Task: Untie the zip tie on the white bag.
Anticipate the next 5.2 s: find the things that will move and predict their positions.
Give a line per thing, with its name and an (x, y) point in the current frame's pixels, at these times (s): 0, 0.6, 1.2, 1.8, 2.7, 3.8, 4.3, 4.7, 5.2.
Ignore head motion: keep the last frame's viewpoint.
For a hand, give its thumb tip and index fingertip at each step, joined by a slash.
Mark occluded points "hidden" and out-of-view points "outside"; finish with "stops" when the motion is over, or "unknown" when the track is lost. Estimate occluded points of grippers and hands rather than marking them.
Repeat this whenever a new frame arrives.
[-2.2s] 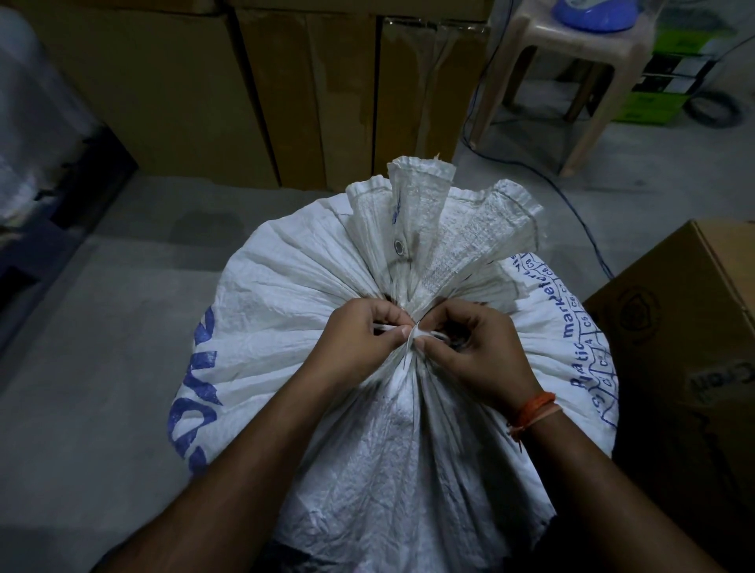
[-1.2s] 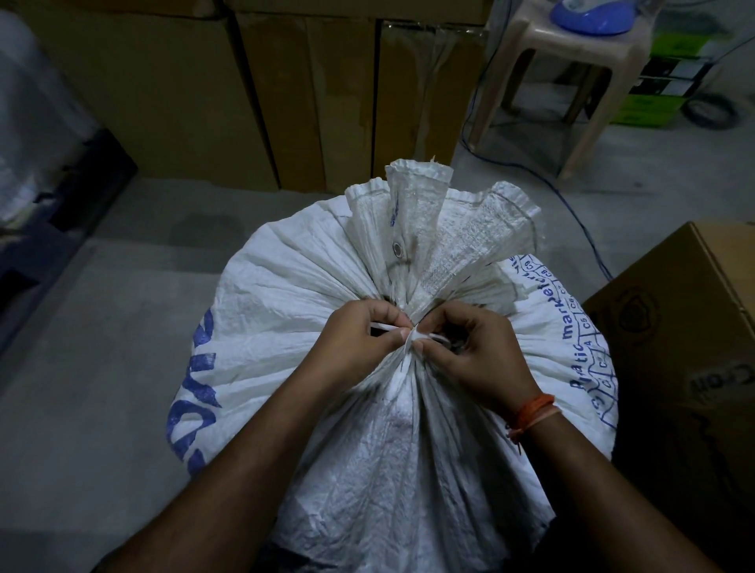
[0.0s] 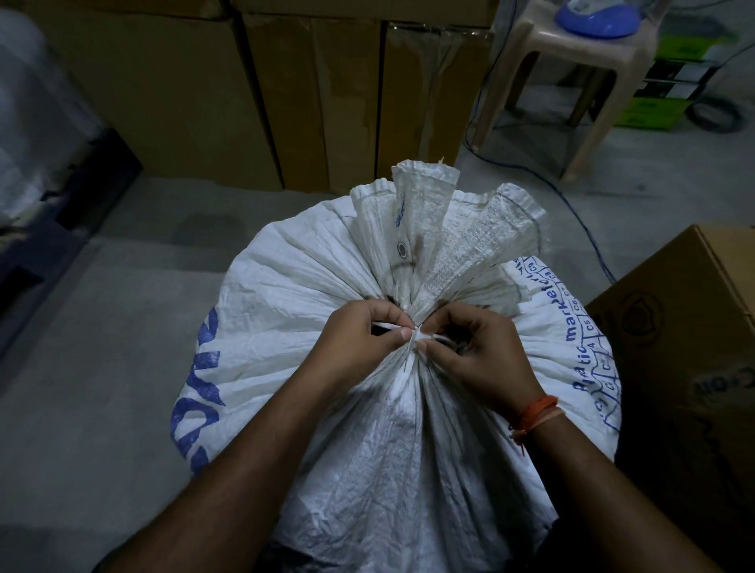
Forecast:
left hand: (410, 331)/(411, 332) (409, 329)/(409, 329) (410, 332)/(410, 333) (408, 330)/(406, 329) (410, 332)/(409, 330) (409, 334)/(411, 337) (401, 332)/(402, 324) (394, 336)/(407, 334) (393, 339)/(396, 342)
right hand: (421, 344)/(428, 336) (422, 344)/(429, 335) (421, 343)/(429, 336) (421, 345)/(429, 336) (422, 345)/(428, 336) (420, 347)/(427, 338) (428, 369)/(448, 368) (455, 350)/(482, 362) (426, 358)/(424, 361)

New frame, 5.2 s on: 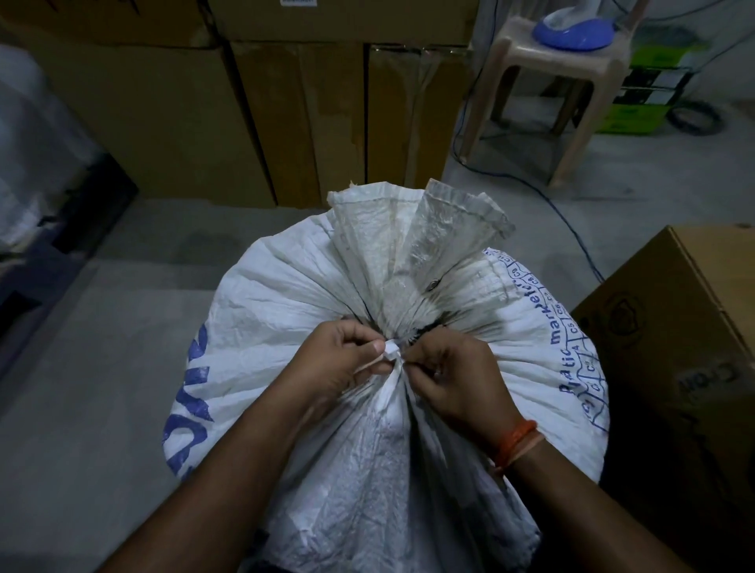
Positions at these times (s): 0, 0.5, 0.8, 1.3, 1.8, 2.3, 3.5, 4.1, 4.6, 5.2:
left hand: (380, 348)/(382, 351) (378, 350)/(387, 358) (387, 344)/(399, 352) (387, 349)/(395, 356) (384, 352)/(391, 361) (384, 352)/(393, 362) (393, 345)/(397, 338) stops
right hand: (411, 366)/(409, 369) (403, 371)/(402, 372) (412, 353)/(415, 357) (406, 358)/(410, 362) (412, 366)/(423, 373) (408, 363)/(418, 370) (421, 357)/(419, 356) stops

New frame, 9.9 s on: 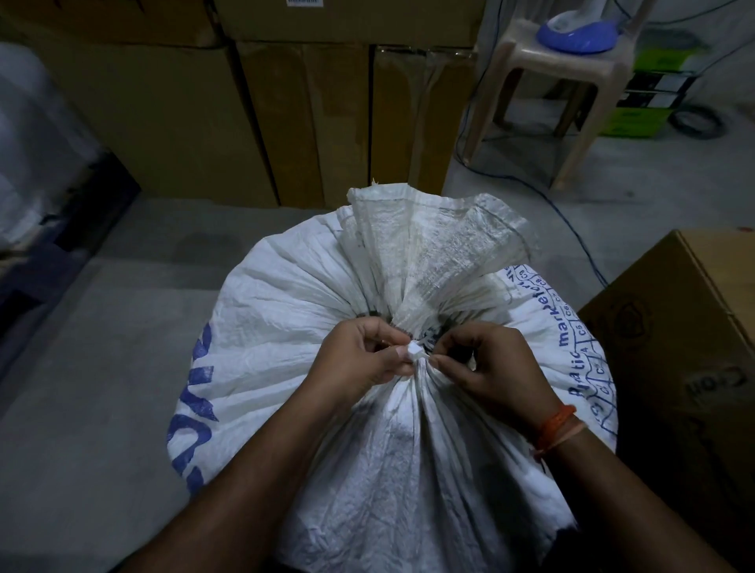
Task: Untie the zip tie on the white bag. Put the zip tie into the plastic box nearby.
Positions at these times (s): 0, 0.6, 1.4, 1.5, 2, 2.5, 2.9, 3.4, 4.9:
white zip tie: (416, 351) (415, 352) (420, 349) (420, 350) (403, 351) (490, 379) (652, 517) outside outside
left hand: (406, 350)/(407, 344) (407, 351)/(406, 346) (409, 347)/(412, 339) (407, 341)/(409, 335) (392, 343)/(395, 342) (343, 387)/(353, 370) (490, 459)/(515, 450) (574, 432)/(612, 446) outside
right hand: (432, 361)/(440, 362) (440, 367)/(441, 366) (420, 362)/(426, 346) (418, 365)/(421, 344) (416, 349)/(418, 356) (501, 402)/(504, 419) (665, 562)/outside outside outside

